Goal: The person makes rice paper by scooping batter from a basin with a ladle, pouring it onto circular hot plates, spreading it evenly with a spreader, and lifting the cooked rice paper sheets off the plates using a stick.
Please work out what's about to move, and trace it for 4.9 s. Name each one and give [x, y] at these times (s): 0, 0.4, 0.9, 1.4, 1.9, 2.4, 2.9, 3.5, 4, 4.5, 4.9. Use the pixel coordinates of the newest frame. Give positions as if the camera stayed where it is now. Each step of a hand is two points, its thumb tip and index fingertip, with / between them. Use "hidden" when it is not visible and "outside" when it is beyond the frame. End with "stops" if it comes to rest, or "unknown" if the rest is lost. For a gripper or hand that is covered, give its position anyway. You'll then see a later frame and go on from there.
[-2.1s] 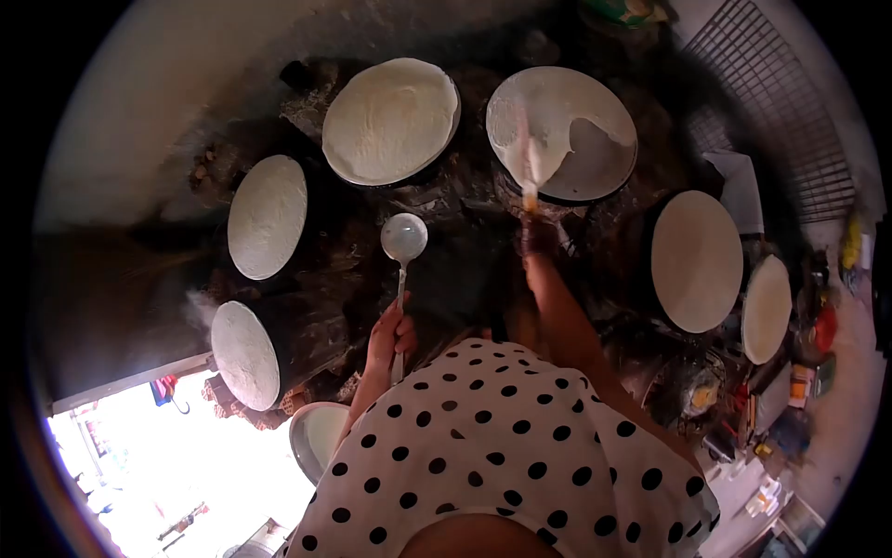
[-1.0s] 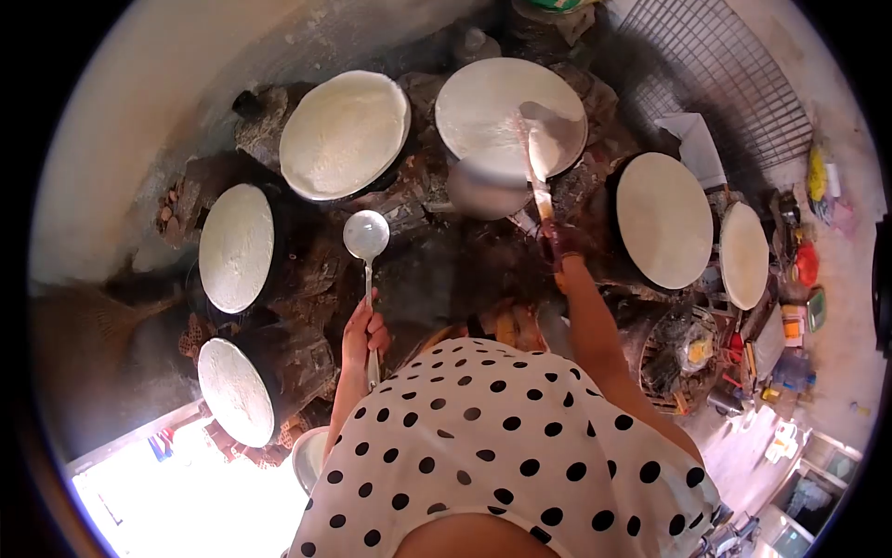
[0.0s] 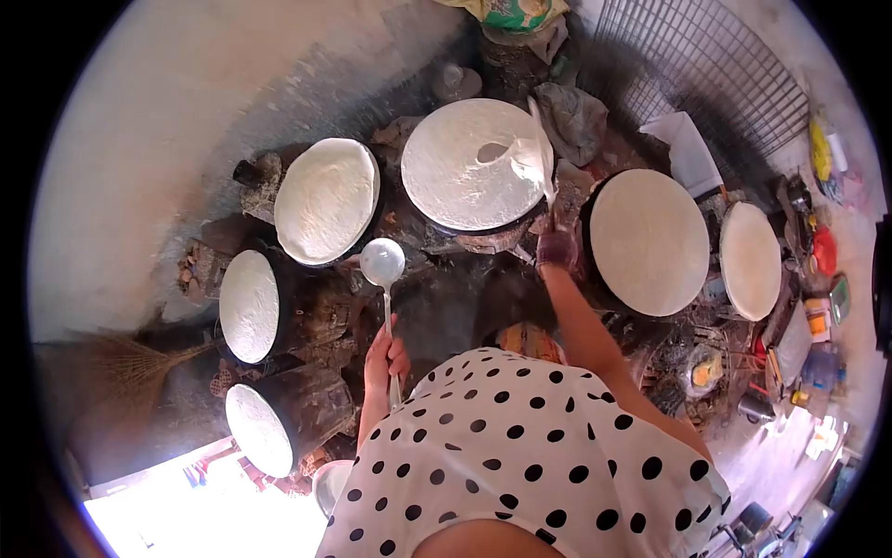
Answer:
metal ladle: [386, 290] [405, 287] [441, 205] [420, 176] [365, 272] [317, 357] [267, 336] [269, 319] [290, 338] [440, 314] [552, 313]
long flat wooden spreader stick: [546, 170] [530, 194] [520, 185] [509, 189] [496, 242] [467, 262] [380, 157] [284, 140] [421, 136] [823, 266] [733, 239]
round rice paper sheet: [326, 201] [326, 201] [326, 201] [326, 201] [326, 201] [326, 201] [326, 201] [316, 197] [379, 212] [787, 264] [764, 259]
left hand: [386, 334]/[395, 318] [396, 331]/[407, 318] [442, 229]/[449, 232] [421, 216]/[433, 204] [353, 304]/[365, 292] [309, 386]/[319, 374] [283, 379]/[286, 362] [271, 352]/[276, 336] [299, 372]/[302, 357] [422, 352]/[438, 339] [531, 360]/[545, 340]
right hand: [534, 214]/[541, 200] [534, 217]/[536, 213] [550, 233]/[555, 218] [531, 219]/[531, 215] [508, 269]/[515, 265] [505, 311]/[510, 293] [408, 199]/[427, 198] [313, 139]/[324, 126] [426, 182]/[439, 186] [819, 274]/[829, 274] [754, 284]/[752, 277]

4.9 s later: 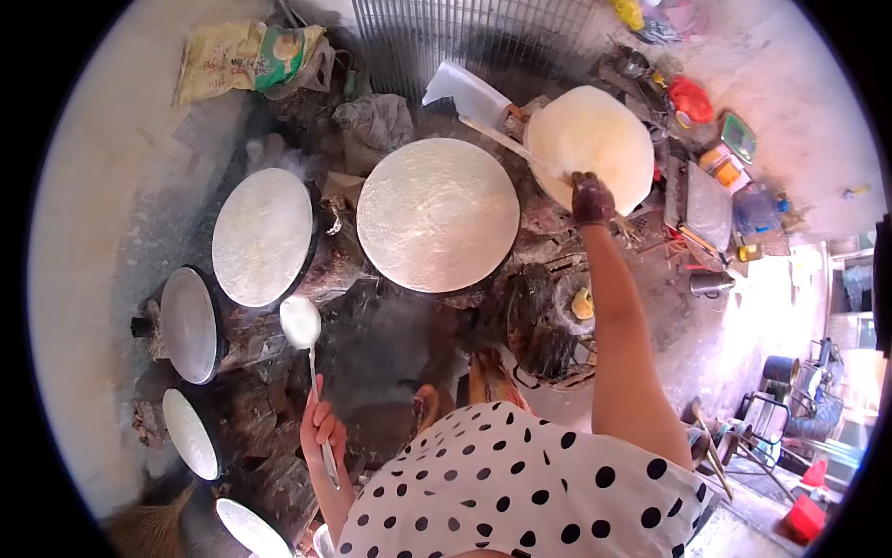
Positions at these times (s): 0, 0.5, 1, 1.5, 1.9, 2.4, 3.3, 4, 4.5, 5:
metal ladle: [311, 353] [302, 458] outside [378, 550] outside outside [161, 410] [161, 314] [153, 384] [176, 423]
long flat wooden spreader stick: [527, 153] [474, 157] [324, 527] [349, 532] [359, 548] outside [250, 357] [196, 301] [186, 314] [197, 302]
round rice paper sheet: [590, 149] [571, 152] stops
left hand: [310, 401]/[318, 378] [337, 511]/[328, 490] outside [391, 549]/[391, 547] outside outside [173, 429]/[175, 415] [170, 328]/[175, 326] [166, 402]/[166, 391] [190, 443]/[189, 432]
right hand: [581, 184]/[576, 178] [505, 227]/[504, 218] [340, 519]/[335, 515] [352, 525]/[347, 523] [363, 543]/[356, 542] outside [294, 360]/[278, 350] [211, 322]/[213, 306] [197, 333]/[204, 331] [205, 312]/[211, 308]

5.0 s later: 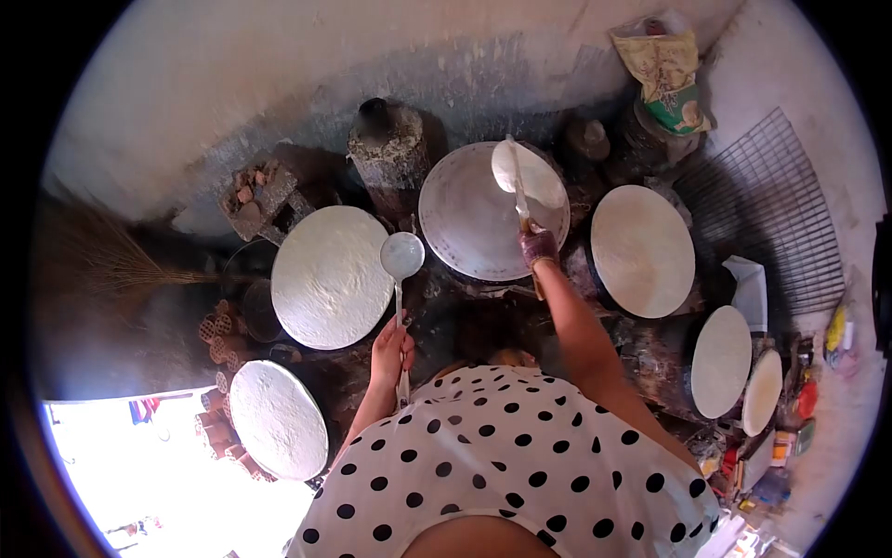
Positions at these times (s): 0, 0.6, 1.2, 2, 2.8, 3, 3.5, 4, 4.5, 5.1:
metal ladle: [399, 283] [416, 283] [428, 301] [427, 310] [424, 327] [429, 346] [422, 372] [398, 414] [383, 437] [403, 406]
long flat wooden spreader stick: [521, 202] [509, 192] [499, 197] [493, 209] [503, 225] [489, 205] [524, 240] [498, 258] [511, 278] [542, 276]
left hand: [401, 327]/[405, 312] [417, 325]/[422, 309] [432, 342]/[437, 326] [436, 349]/[437, 332] [437, 364]/[437, 348] [440, 378]/[439, 364] [437, 405]/[436, 389] [410, 448]/[411, 432] [394, 471]/[395, 453] [410, 443]/[413, 425]
right hand: [525, 223]/[523, 223] [525, 223]/[527, 216] [533, 225]/[530, 212] [533, 229]/[527, 217] [549, 224]/[536, 212] [535, 208]/[533, 202] [573, 232]/[562, 221] [507, 292]/[506, 302] [509, 298]/[506, 311] [553, 304]/[552, 317]

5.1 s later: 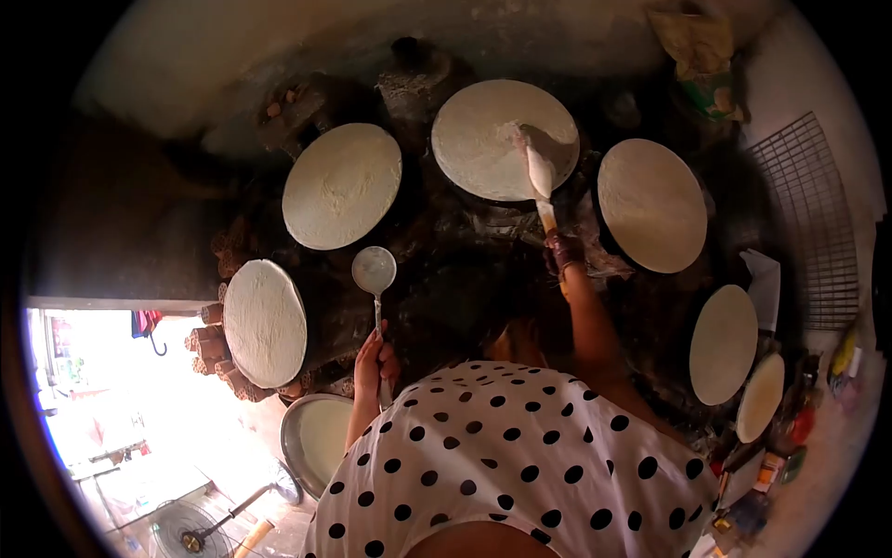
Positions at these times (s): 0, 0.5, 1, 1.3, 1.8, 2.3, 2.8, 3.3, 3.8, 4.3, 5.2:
metal ladle: [378, 299] [415, 260] [428, 251] [446, 246] [476, 165] [474, 134] [427, 252] [333, 398] [275, 467] [300, 470] [333, 373]
long flat wooden spreader stick: [542, 202] [559, 195] [553, 164] [563, 173] [555, 167] [546, 168] [561, 181] [475, 167] [254, 384] [225, 395] [740, 88]
round rice paper sheet: [265, 322] [265, 322] [265, 322] [265, 322] [265, 322] [265, 322] [265, 322] [265, 322] [265, 322] [261, 327] [566, 110]
left hand: [377, 339]/[384, 322] [411, 302]/[420, 286] [422, 290]/[431, 276] [438, 288]/[447, 275] [477, 188]/[480, 186] [469, 171]/[478, 160] [419, 288]/[427, 276] [350, 431]/[350, 412] [308, 484]/[302, 474] [322, 487]/[319, 474] [343, 423]/[348, 396]
right hand: [550, 232]/[548, 246] [567, 232]/[567, 240] [553, 191]/[539, 182] [549, 185]/[547, 182] [562, 202]/[561, 191] [557, 195]/[556, 186] [556, 227]/[557, 218] [492, 181]/[496, 174] [282, 371]/[277, 357] [247, 379]/[249, 370] [695, 114]/[693, 128]

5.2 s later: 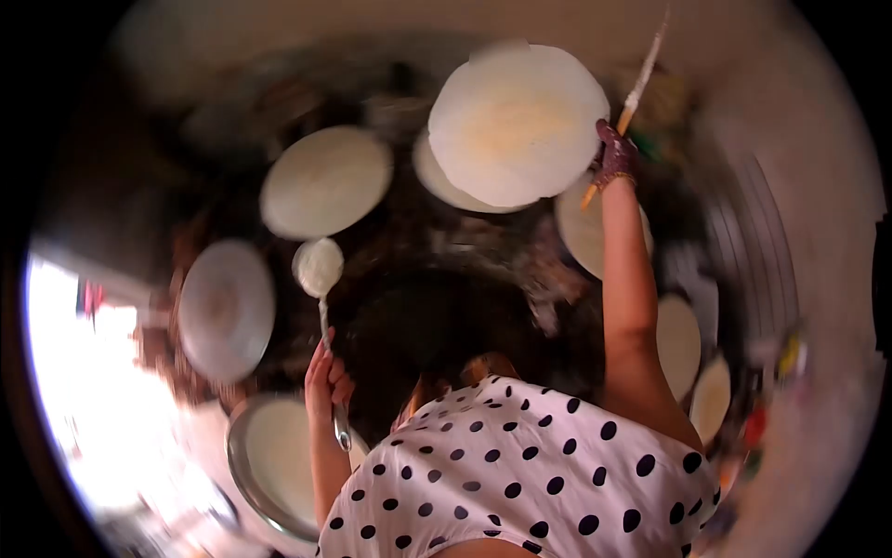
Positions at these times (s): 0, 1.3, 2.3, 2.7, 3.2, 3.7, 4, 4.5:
metal ladle: [322, 301] [602, 307] [290, 449] [290, 435] [198, 520] [235, 458] [207, 387] [198, 275]
long flat wooden spreader stick: [633, 100] hidden [307, 412] [308, 411] [213, 444] [243, 393] [240, 333] [236, 228]
round rice paper sheet: [519, 124] [704, 375] hidden hidden hidden hidden hidden hidden
left hand: [326, 352]/[330, 330] [594, 347]/[593, 336] [303, 458]/[304, 456] [300, 437]/[299, 435] [230, 518]/[221, 513] [266, 465]/[261, 457] [234, 404]/[229, 394] [202, 284]/[202, 283]
right hand: [603, 118]/[602, 128] [676, 385]/[671, 386] [316, 399]/[316, 390] [326, 402]/[318, 398] [234, 402]/[226, 408] [271, 353]/[249, 360] [276, 312]/[257, 310] [281, 225]/[267, 214]

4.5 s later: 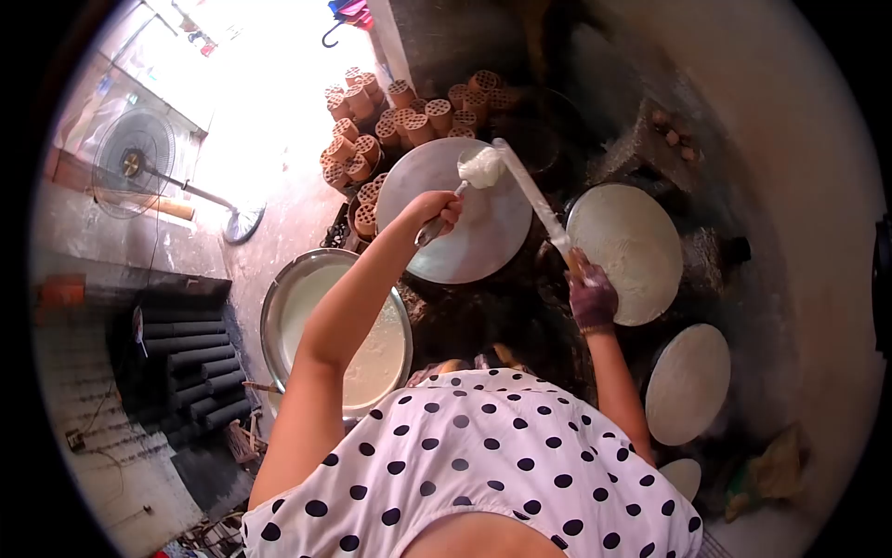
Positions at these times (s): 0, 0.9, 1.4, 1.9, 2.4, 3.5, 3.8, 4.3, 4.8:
metal ladle: [464, 186] [370, 153] [342, 275] [347, 310] [360, 314] [354, 326] [354, 332] [367, 350] [365, 366]
long flat wooden spreader stick: [544, 212] [522, 222] [497, 203] [486, 189] [470, 191] [466, 182] [463, 201] [450, 201] [470, 235]
left hand: [458, 196]/[458, 198] [378, 194]/[372, 181] [349, 325]/[350, 304] [357, 353]/[358, 335] [368, 354]/[370, 336] [365, 361]/[367, 346] [366, 365]/[368, 351] [380, 382]/[380, 369] [380, 396]/[380, 384]
right hand: [572, 273]/[578, 251] [518, 260]/[526, 246] [505, 242]/[513, 234] [503, 227]/[510, 217] [489, 224]/[496, 212] [493, 211]/[494, 193] [492, 220]/[489, 204] [483, 213]/[474, 198] [512, 237]/[498, 222]

